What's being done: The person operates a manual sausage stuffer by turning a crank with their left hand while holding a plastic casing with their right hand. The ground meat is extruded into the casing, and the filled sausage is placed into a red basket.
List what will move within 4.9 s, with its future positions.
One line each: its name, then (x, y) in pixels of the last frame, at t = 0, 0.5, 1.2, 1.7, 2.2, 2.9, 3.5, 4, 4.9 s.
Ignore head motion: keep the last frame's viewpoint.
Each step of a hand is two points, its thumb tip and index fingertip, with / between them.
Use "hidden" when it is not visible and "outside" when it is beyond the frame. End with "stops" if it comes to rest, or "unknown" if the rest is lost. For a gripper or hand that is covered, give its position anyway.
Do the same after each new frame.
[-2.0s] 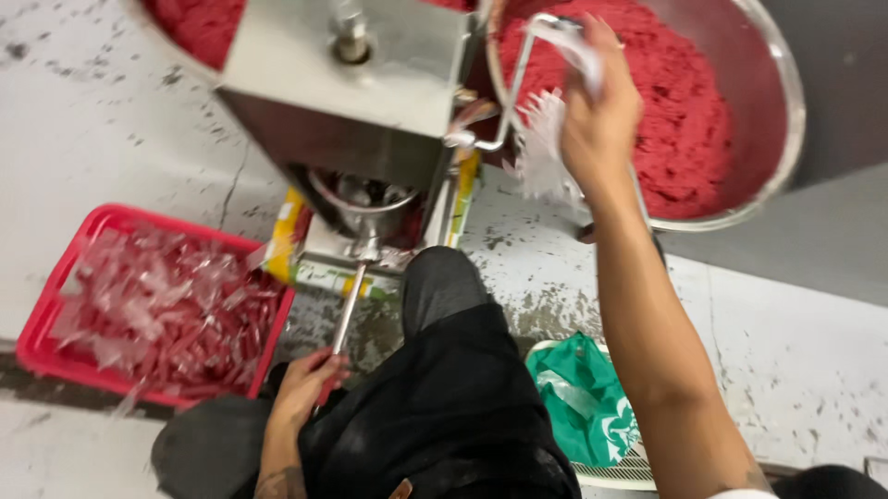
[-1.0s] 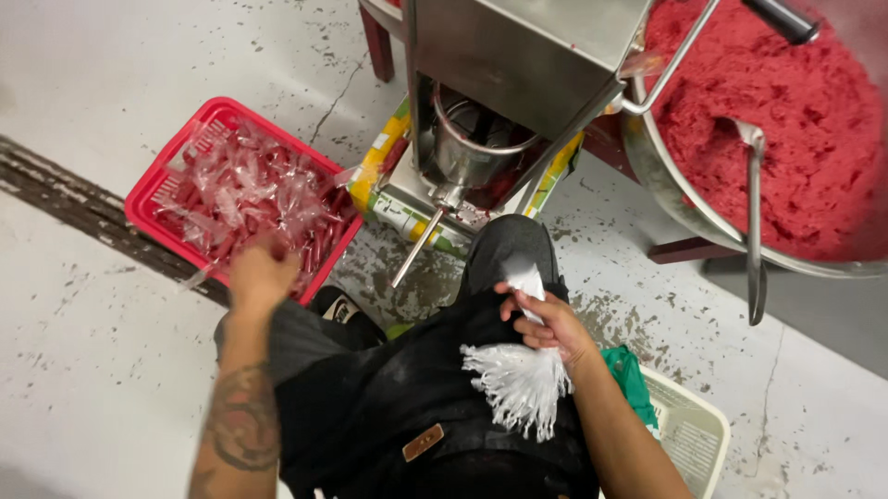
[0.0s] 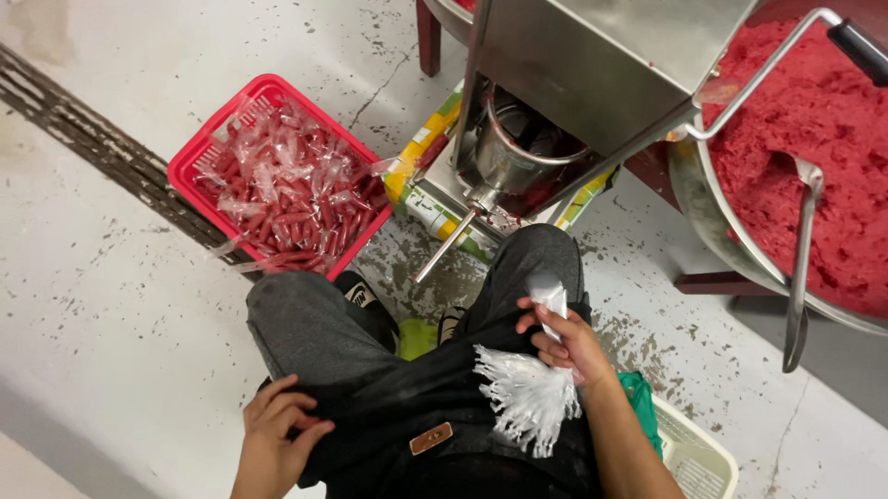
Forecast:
metal crank with black handle: (798, 30) (798, 30) (798, 30) (798, 30) (798, 30) (798, 30) (798, 30) (798, 30) (766, 58)
bundle of clear plastic casings: (538, 367) (542, 366) (503, 376) (507, 372) (512, 369) (504, 363) (543, 343) (546, 338) (766, 116)
clear plastic sausage casing: hidden hidden hidden (477, 306) (485, 299) (484, 301) (396, 281) (371, 278) (441, 251)
left hand: (335, 423)/(319, 430) (339, 426)/(331, 404) (475, 322)/(465, 317) (468, 301)/(471, 291) (472, 294)/(478, 284) (480, 288)/(479, 288) (410, 279)/(407, 274) (393, 287)/(393, 285) (442, 263)/(434, 271)
right hand: (538, 309)/(520, 305) (542, 310)/(523, 304) (482, 356)/(478, 343) (494, 327)/(500, 338) (499, 324)/(505, 340) (497, 318)/(501, 334) (559, 277)/(549, 292) (563, 279)/(550, 292) (804, 52)/(817, 36)

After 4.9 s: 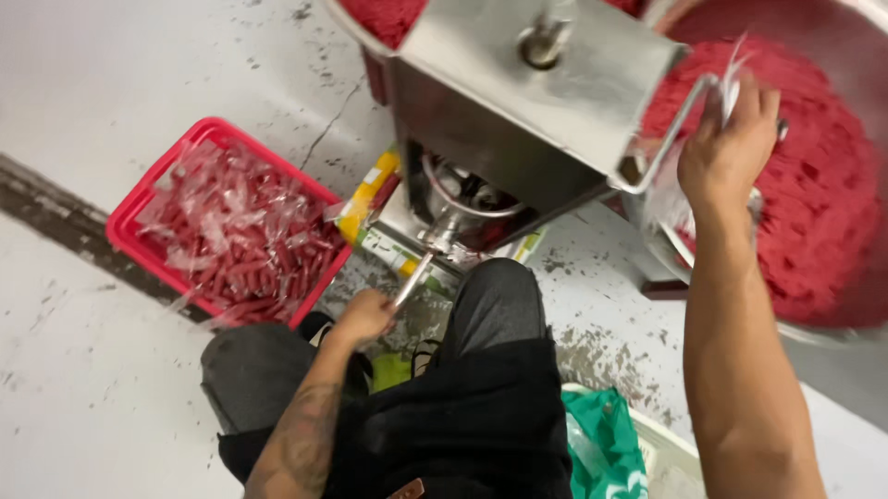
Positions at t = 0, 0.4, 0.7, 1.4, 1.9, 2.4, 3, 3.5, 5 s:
metal crank with black handle: (687, 104) (590, 242) (587, 286) (597, 292) (582, 237) (586, 219) stops
bundle of clear plastic casings: (694, 159) (577, 324) (573, 384) (581, 404) (568, 361) (461, 439) (453, 429) (456, 427) (508, 381)
clear plastic sausage casing: (400, 298) (390, 321) (379, 336) (367, 350) (365, 355) hidden hidden hidden hidden
clear plastic sausage casing: hidden hidden hidden hidden hidden hidden hidden (426, 348) (357, 335)
left hand: (401, 310)/(394, 319) (403, 304)/(409, 303) (395, 314)/(401, 316) (385, 327)/(389, 336) (384, 339)/(388, 332) (337, 310)/(311, 286) (449, 360)/(439, 353) (426, 347)/(431, 340) (369, 343)/(373, 333)
right hand: (720, 100)/(730, 83) (585, 270)/(584, 265) (583, 339)/(583, 350) (596, 356)/(598, 364) (570, 308)/(574, 301) (447, 374)/(437, 387) (433, 387)/(439, 390) (443, 374)/(450, 386) (524, 309)/(529, 337)

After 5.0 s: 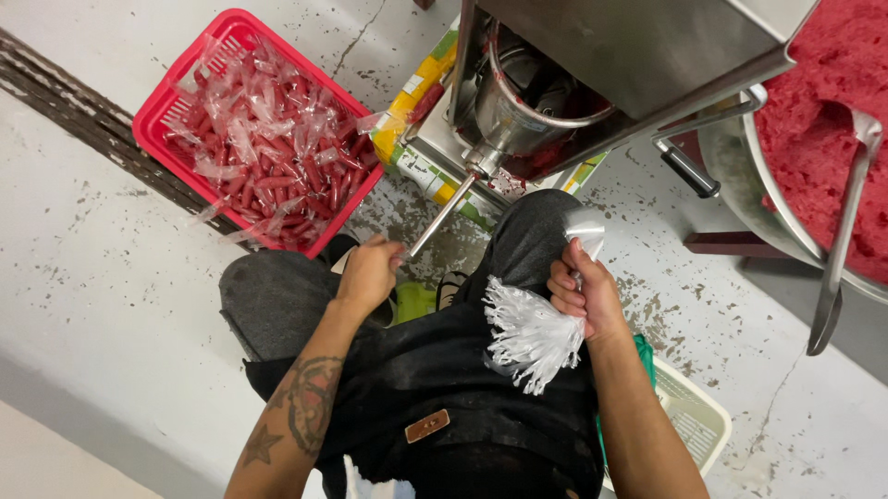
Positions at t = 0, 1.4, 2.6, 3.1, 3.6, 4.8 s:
metal crank with black handle: (673, 136) (683, 243) hidden hidden (785, 206) (657, 156)
bundle of clear plastic casings: (548, 312) (665, 330) hidden hidden (746, 330) (511, 337)
clear plastic sausage casing: (388, 254) (432, 235) (404, 267) (402, 268) (399, 269) hidden
left hand: (400, 262)/(405, 254) (436, 228)/(441, 228) (418, 247)/(423, 255) (418, 250)/(422, 248) (417, 261)/(423, 258) (495, 267)/(492, 243)
right hand: (575, 238)/(577, 268) (700, 324)/(703, 301) unknown

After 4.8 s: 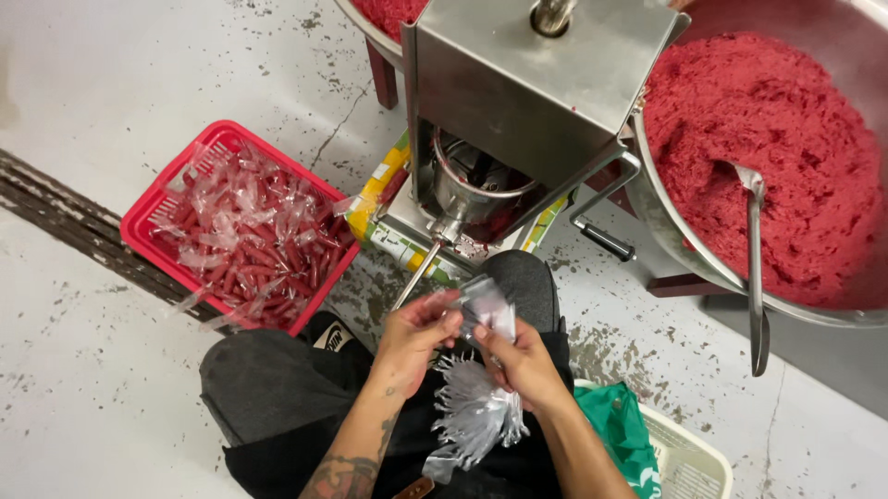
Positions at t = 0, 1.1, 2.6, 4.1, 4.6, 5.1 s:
metal crank with black handle: (586, 211) (586, 211) (586, 217) hidden hidden (630, 257)
bundle of clear plastic casings: (483, 381) (520, 388) (559, 324) hidden hidden (599, 395)
clear plastic sausage casing: (458, 305) (327, 321) (421, 266) (380, 335) stops
left hand: (461, 316)/(457, 296) (361, 326)/(363, 321) (432, 262)/(422, 279) (396, 312)/(394, 315) (395, 314)/(398, 318) (391, 328)/(395, 325)
right hand: (476, 327)/(484, 345) (530, 310)/(533, 340) (576, 259)/(582, 234) unknown

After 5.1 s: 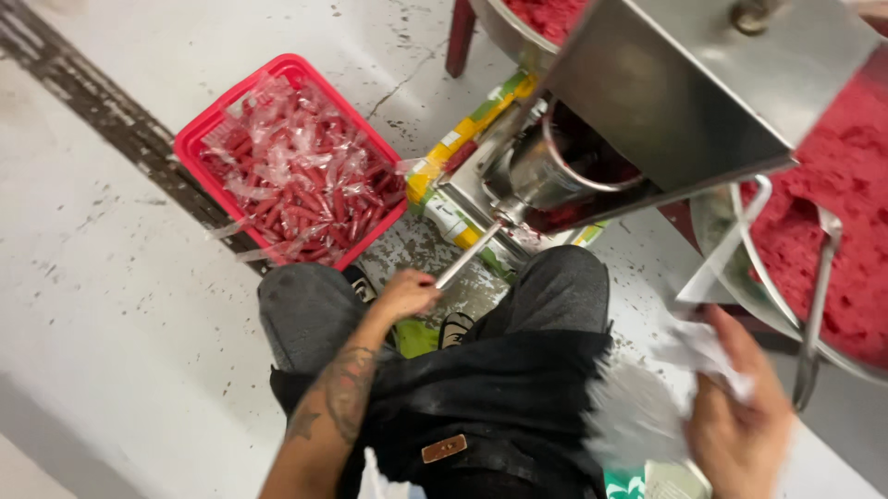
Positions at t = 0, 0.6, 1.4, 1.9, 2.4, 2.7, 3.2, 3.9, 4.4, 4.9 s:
metal crank with black handle: (708, 270) (660, 261) (660, 261) (660, 261) (660, 261) (660, 261) (660, 261) (660, 261) (677, 252) (851, 102)
bundle of clear plastic casings: (652, 395) (565, 337) (548, 343) (557, 361) (539, 371) (531, 370) (559, 351) (555, 347) (623, 316) (843, 130)
clear plastic sausage casing: hidden hidden (500, 289) (516, 301) (504, 293) (502, 300) (414, 284) (416, 288) (486, 230) (457, 263)
left hand: (436, 292)/(438, 290) (585, 372)/(562, 342) (521, 301)/(508, 269) (515, 330)/(525, 285) (499, 298)/(505, 286) (490, 288)/(497, 280) (433, 284)/(417, 275) (425, 296)/(423, 289) (502, 216)/(484, 244) (469, 262)/(470, 266)
right hand: (716, 374)/(718, 316) (586, 263)/(571, 252) (543, 307)/(533, 314) (548, 326)/(544, 326) (530, 334)/(523, 331) (523, 339)/(521, 335) (574, 301)/(559, 314) (566, 302)/(549, 310) (633, 336)/(648, 298) outside/(835, 16)

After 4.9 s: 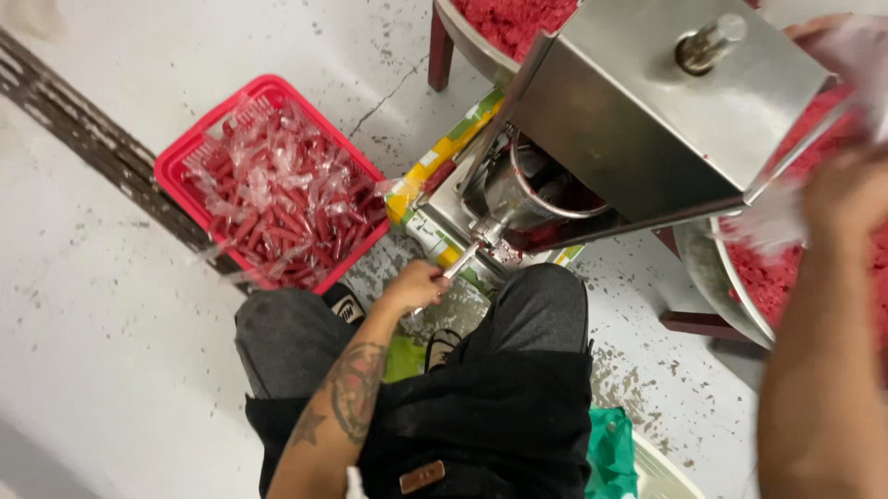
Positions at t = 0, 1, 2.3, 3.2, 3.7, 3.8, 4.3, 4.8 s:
metal crank with black handle: (819, 132) (668, 233) (756, 176) stops
bundle of clear plastic casings: (812, 159) (662, 251) (533, 408) (507, 375) (545, 397) (541, 393) (514, 382) (537, 375)
clear plastic sausage casing: (437, 284) (400, 319) hidden hidden hidden hidden hidden hidden
clear plastic sausage casing: hidden hidden hidden (476, 333) (398, 334) (412, 351) (423, 326) (351, 285)
left hand: (448, 283)/(451, 286) (418, 302)/(410, 302) (480, 361)/(487, 334) (446, 316)/(447, 310) (392, 310)/(399, 304) (397, 311)/(407, 310) (443, 338)/(432, 320) (386, 303)/(384, 303)
right hand: (870, 77)/(802, 44) (660, 255)/(662, 257) (525, 360)/(504, 346) (526, 338)/(525, 331) (555, 339)/(554, 365) (547, 344)/(535, 357) (527, 327)/(505, 331) (553, 321)/(535, 332)

